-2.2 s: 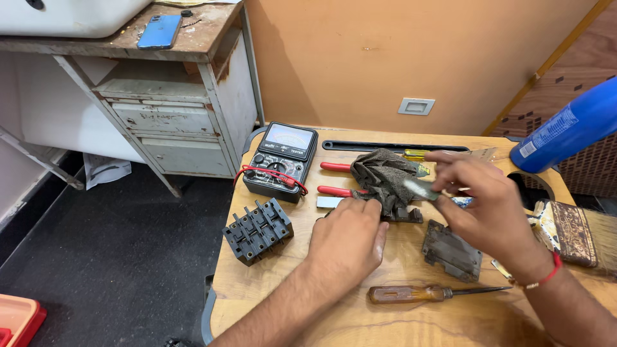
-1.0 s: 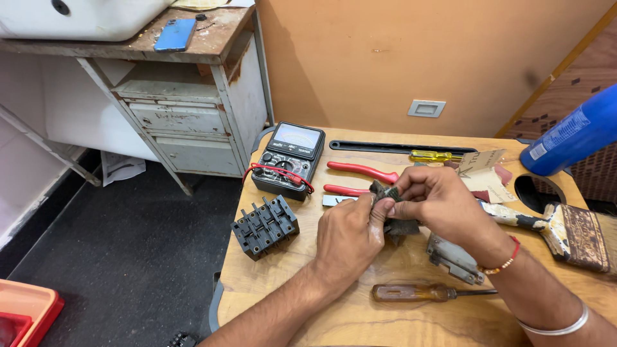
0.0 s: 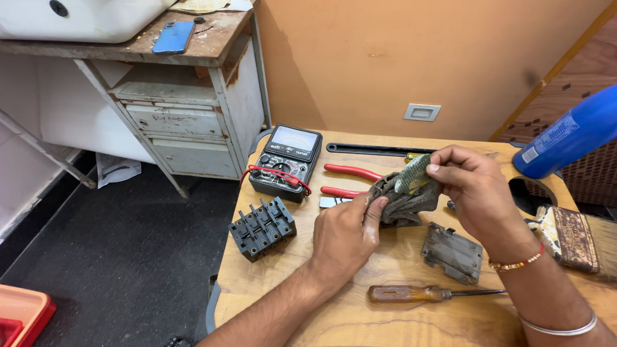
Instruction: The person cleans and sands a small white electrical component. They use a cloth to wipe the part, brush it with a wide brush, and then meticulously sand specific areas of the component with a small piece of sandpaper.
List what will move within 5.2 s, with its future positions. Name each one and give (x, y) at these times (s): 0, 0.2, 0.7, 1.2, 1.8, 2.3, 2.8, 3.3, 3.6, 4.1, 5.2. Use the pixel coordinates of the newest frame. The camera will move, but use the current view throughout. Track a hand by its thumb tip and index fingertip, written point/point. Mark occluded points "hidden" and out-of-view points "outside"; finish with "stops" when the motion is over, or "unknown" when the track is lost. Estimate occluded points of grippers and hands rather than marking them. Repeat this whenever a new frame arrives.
dark grey cloth rag: (403, 200) (398, 201) (381, 198) (396, 201) (376, 199) (391, 203) (380, 201) (390, 193) (427, 181) (368, 182) (397, 182)
small green abrasive pad: (413, 175) (406, 181) (388, 203) (408, 174) (385, 189) (401, 179) (408, 211) (423, 188) (480, 168) (364, 166) (392, 144)
left hand: (384, 200)/(375, 206) (374, 192)/(371, 202) (381, 199)/(379, 183) (375, 190)/(373, 196) (385, 202)/(379, 193) (383, 195)/(376, 191) (370, 186)/(371, 184) (360, 180)/(356, 174) (370, 210)/(353, 190) (380, 228)/(387, 211) (340, 261)/(353, 239)
right hand: (432, 165)/(430, 165) (424, 173)/(420, 167) (394, 200)/(396, 190) (424, 165)/(424, 170) (390, 185)/(399, 180) (416, 165)/(413, 167) (413, 196)/(417, 189) (430, 173)/(429, 165) (483, 152)/(481, 150) (379, 141)/(384, 144) (396, 115)/(394, 124)

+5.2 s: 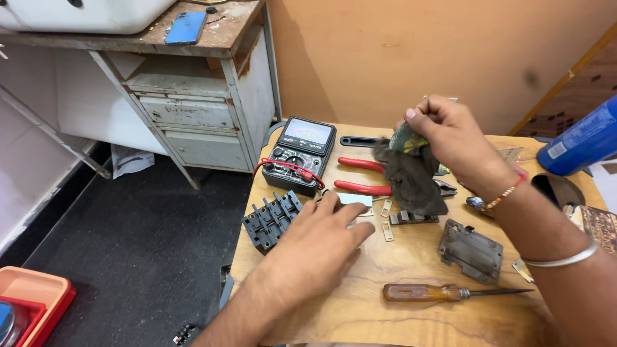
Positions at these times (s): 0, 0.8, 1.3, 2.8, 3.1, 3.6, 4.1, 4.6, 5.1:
dark grey cloth rag: (411, 176) (408, 163) stops
small green abrasive pad: (407, 138) (475, 207) (460, 213) (435, 241) (466, 221) (469, 211) (459, 225) (454, 230) (471, 216)
white electrical coil with black wires: hidden (397, 220) (383, 200) (412, 231) (444, 222) (450, 219) (446, 220) (444, 224) (448, 234)
left hand: (351, 256)/(364, 233) (406, 246)/(404, 196) (363, 193)/(398, 195) (403, 220)/(425, 202) (441, 209)/(464, 195) (449, 208)/(468, 197) (444, 207)/(467, 200) (442, 213)/(461, 205) (444, 222)/(463, 214)
right hand: (412, 107)/(409, 117) (478, 213)/(474, 184) (460, 215)/(452, 190) (433, 233)/(433, 213) (472, 207)/(480, 203) (475, 196)/(483, 198) (469, 207)/(479, 207) (463, 210)/(477, 217) (475, 205)/(488, 213)

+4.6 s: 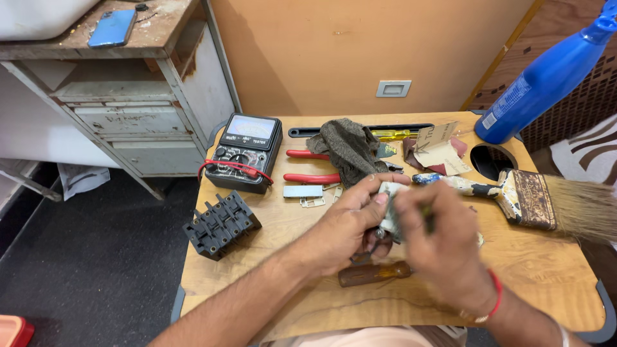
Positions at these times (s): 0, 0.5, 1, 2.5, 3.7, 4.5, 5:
small green abrasive pad: (399, 212) (413, 196) (403, 214) (401, 211) (388, 229) (391, 224) (410, 199)
white electrical coil with black wires: (390, 207) (395, 217) (388, 215) (386, 220) (384, 214) (384, 222) (389, 223)
left hand: (386, 196)/(405, 187) (389, 205)/(408, 195) (385, 203)/(404, 192) (382, 207)/(401, 196) (381, 206)/(405, 196) (384, 214)/(405, 202) (384, 212)/(404, 203)
right hand: (405, 191)/(418, 196) (415, 185)/(427, 191) (401, 201)/(413, 202) (408, 192)/(418, 193) (398, 208)/(405, 212) (400, 201)/(409, 204) (412, 189)/(422, 194)

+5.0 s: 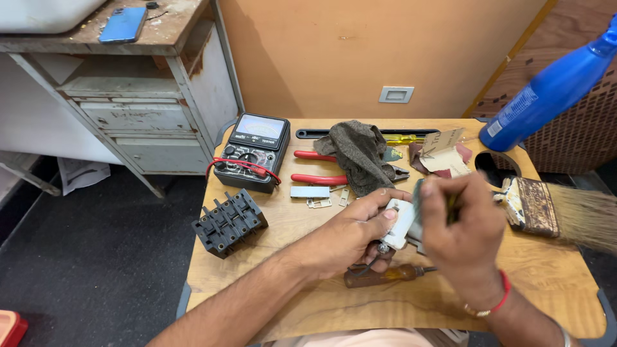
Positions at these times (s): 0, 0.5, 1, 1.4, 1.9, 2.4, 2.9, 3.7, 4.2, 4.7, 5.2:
small green abrasive pad: (420, 200) (443, 192) (470, 203) (453, 206) (449, 203) (423, 198) (426, 200) (414, 211) (414, 211) (415, 207) (424, 203)
white electrical coil with black wires: (398, 224) (399, 226) (426, 202) (408, 204) (402, 189) (404, 206) (402, 203) stops
left hand: (394, 213)/(413, 204) (395, 212)/(419, 199) (338, 157)/(397, 172) (409, 231)/(409, 186) (396, 213)/(396, 181) (400, 219)/(411, 193) (394, 215)/(410, 190) (398, 213)/(403, 191) (395, 213)/(404, 192) (393, 215)/(404, 193) (404, 219)/(408, 192)
right hand: (422, 191)/(433, 196) (438, 194)/(440, 178) (437, 205)/(434, 183) (420, 210)/(419, 185) (455, 194)/(461, 178) (437, 173)/(434, 175) (444, 171)/(439, 172) (432, 187)/(441, 190) (431, 182)/(440, 187) (429, 180)/(438, 186) (436, 184)/(440, 180)

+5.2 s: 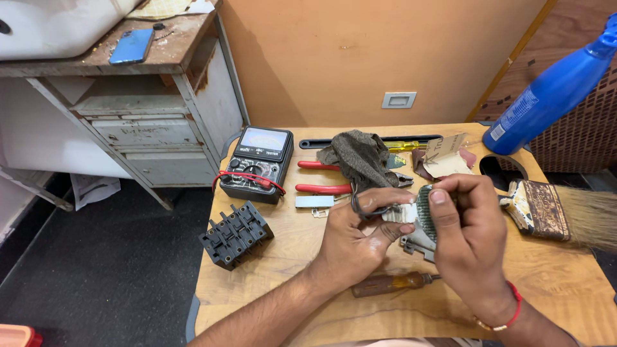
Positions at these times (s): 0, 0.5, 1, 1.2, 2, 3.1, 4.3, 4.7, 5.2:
small green abrasive pad: (426, 212) (419, 220) (418, 243) (413, 235) (399, 233) (397, 229) (393, 233) (380, 258) (387, 245)
white electrical coil with black wires: (402, 213) (412, 240) (399, 247) (390, 251) (386, 252) (384, 248) (382, 246) (378, 243) (382, 248)
left hand: (407, 228)/(410, 202) (407, 233)/(411, 218) (392, 220)/(403, 215) (386, 210)/(401, 220) (386, 200)/(399, 224) (380, 200)/(393, 220) (382, 200)/(396, 220) (381, 196)/(390, 220) (387, 202)/(399, 223)
right hand: (438, 193)/(442, 189) (425, 207)/(432, 204) (424, 223)/(431, 222) (420, 217)/(430, 216) (406, 219)/(416, 218) (404, 216)/(412, 216) (398, 218)/(408, 219) (386, 239)/(394, 239) (390, 226)/(401, 229)

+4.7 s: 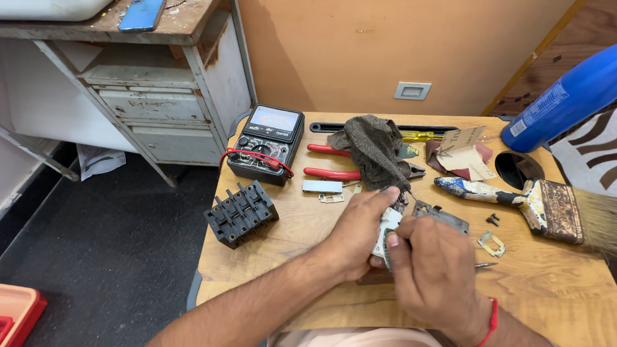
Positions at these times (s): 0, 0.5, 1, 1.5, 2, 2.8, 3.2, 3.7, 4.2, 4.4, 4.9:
small green abrasive pad: (389, 248) (397, 236) (400, 227) (389, 241) (389, 249) (388, 246) (401, 220) (390, 240) (397, 221) (400, 214) (392, 230)
right hand: (396, 230)/(405, 230) (401, 217)/(413, 221) (403, 214)/(415, 216) (395, 226)/(406, 228) (397, 229)/(408, 232) (396, 228)/(405, 228) (400, 211)/(412, 215) (392, 232)/(404, 232) (392, 228)/(405, 228) (395, 212)/(411, 213) (397, 216)/(410, 217)

